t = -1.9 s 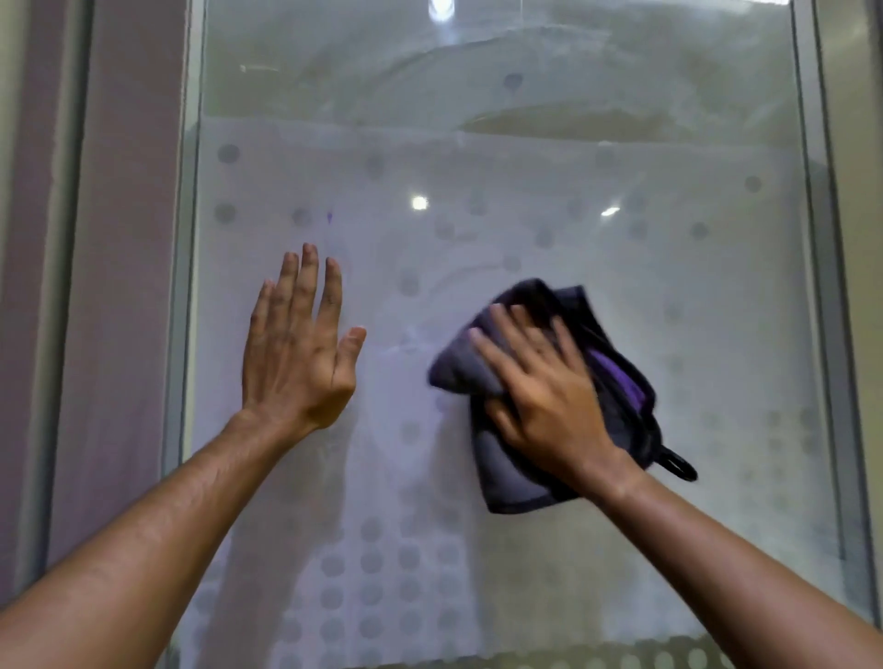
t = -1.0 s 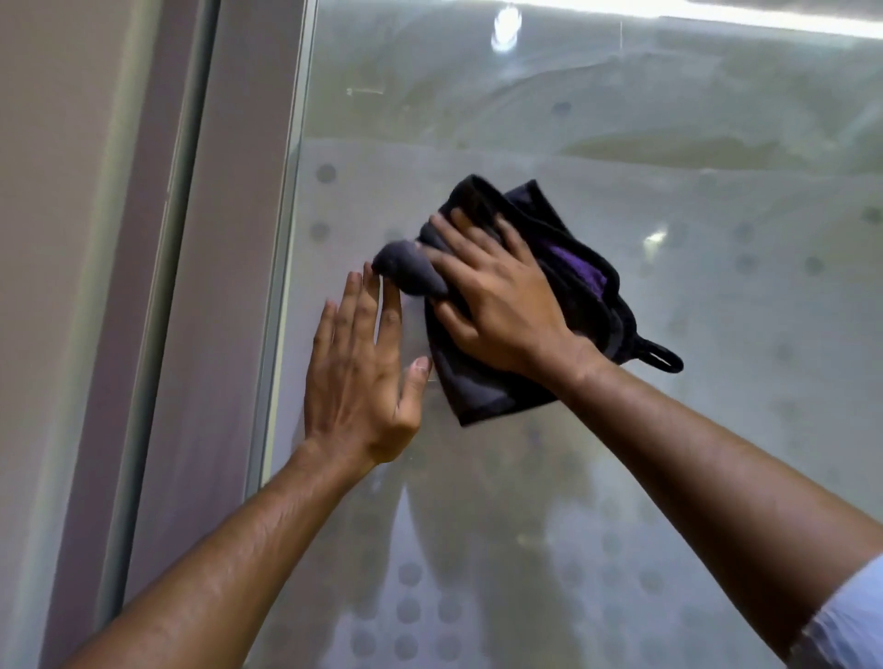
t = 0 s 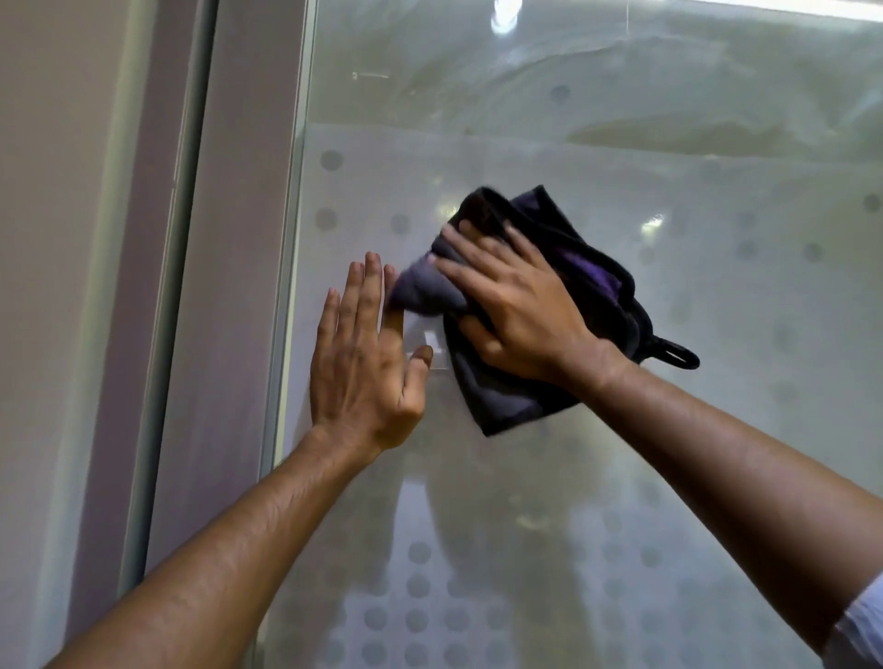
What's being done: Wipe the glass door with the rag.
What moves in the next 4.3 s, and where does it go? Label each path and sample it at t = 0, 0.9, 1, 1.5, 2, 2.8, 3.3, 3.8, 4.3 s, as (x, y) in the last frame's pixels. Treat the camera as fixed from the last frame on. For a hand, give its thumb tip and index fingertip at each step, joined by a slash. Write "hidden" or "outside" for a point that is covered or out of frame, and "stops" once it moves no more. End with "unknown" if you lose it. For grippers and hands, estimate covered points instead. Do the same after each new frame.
gray and purple rag: (527, 312) (688, 412) (660, 395) (623, 395) (611, 424) (615, 502) (618, 518) (585, 510) (587, 518)
left hand: (423, 351)/(387, 265) (441, 366)/(408, 276) (442, 368)/(409, 278) (444, 367)/(410, 280) (444, 367)/(409, 281) (497, 373)/(466, 317) (570, 399)/(554, 399) (531, 396)/(525, 394) (531, 395)/(528, 386)
right hand: (464, 322)/(440, 264) (644, 360)/(676, 310) (600, 347)/(633, 294) (574, 346)/(596, 290) (550, 385)/(562, 321) (577, 460)/(582, 390) (567, 459)/(596, 395) (655, 440)/(669, 389) (676, 447)/(686, 443)

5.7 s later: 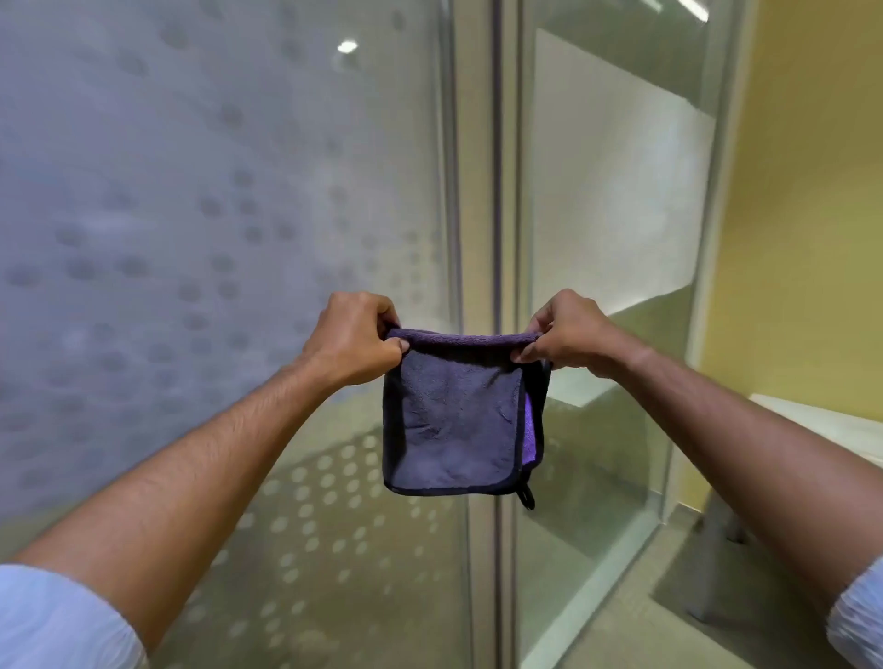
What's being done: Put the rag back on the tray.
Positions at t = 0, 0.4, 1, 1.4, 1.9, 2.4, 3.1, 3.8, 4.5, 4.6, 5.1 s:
gray and purple rag: (462, 414) (658, 446) (790, 443) (799, 395) (849, 397) outside outside outside stops
left hand: (400, 343)/(397, 338) (598, 380)/(595, 375) (746, 372)/(744, 367) (760, 345)/(760, 340) (810, 352)/(810, 345) (853, 351)/(849, 346) (841, 339)/(843, 333) outside outside outside outside
right hand: (515, 364)/(529, 354) (726, 407)/(724, 393) outside/(869, 430) (862, 378)/(869, 390) outside outside outside outside outside outside outside

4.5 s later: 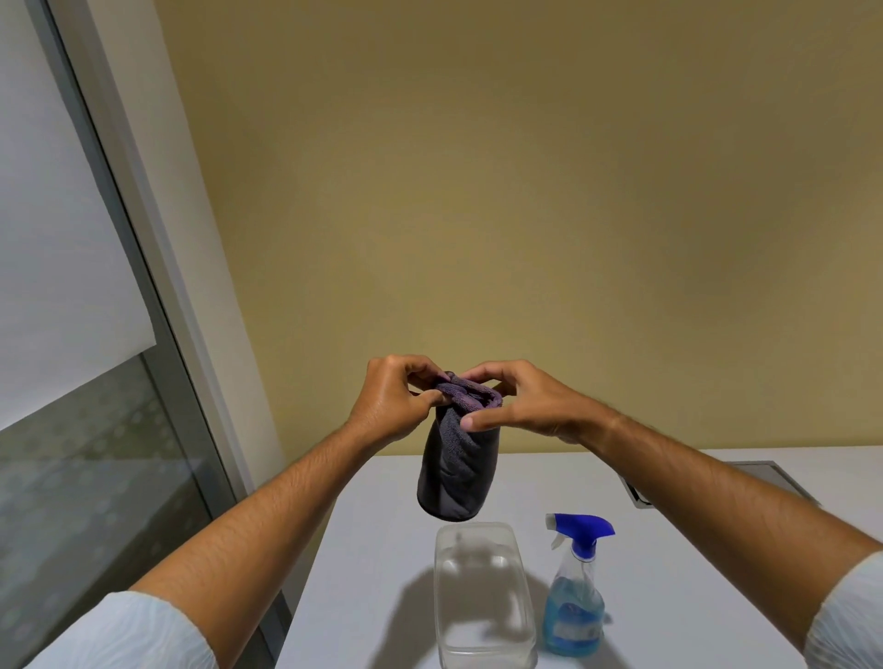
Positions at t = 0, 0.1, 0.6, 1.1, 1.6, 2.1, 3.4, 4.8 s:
gray and purple rag: (459, 447) (461, 451) (467, 454) (451, 419) (445, 431) (459, 476) (460, 523) (481, 564)
left hand: (444, 397)/(449, 385) (445, 399)/(445, 381) (441, 402)/(443, 389) (406, 377)/(406, 365) (381, 417)/(382, 395) (428, 479)/(422, 447) (440, 502)/(423, 498) (469, 567)/(455, 517)
right hand: (464, 423)/(456, 391) (464, 423)/(454, 388) (470, 410)/(462, 362) (488, 452)/(483, 419) (493, 443)/(489, 433) (499, 449)/(492, 444) (476, 499)/(485, 506) (478, 547)/(501, 520)

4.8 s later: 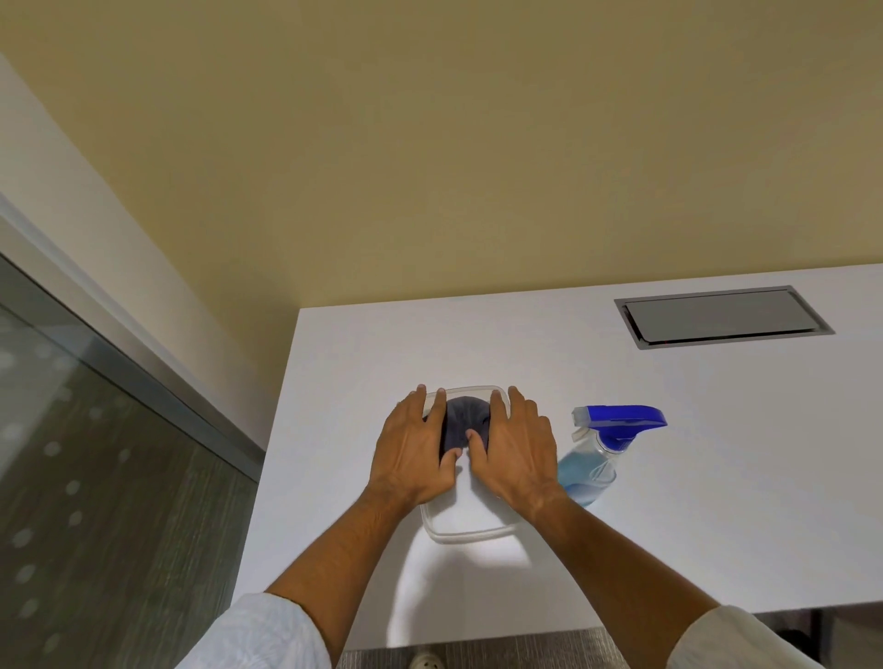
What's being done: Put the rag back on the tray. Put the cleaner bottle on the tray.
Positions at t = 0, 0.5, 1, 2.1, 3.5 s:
blue spray cleaner bottle: (595, 459) (595, 459) (595, 459) (582, 460) (464, 474)
left hand: (458, 448)/(437, 390) (489, 499)/(459, 436) (572, 501)/(539, 445) (569, 483)/(551, 447) (449, 500)/(440, 461)
right hand: (469, 426)/(496, 389) (499, 496)/(511, 454) (608, 504)/(618, 473) (587, 486)/(594, 449) (469, 501)/(474, 458)

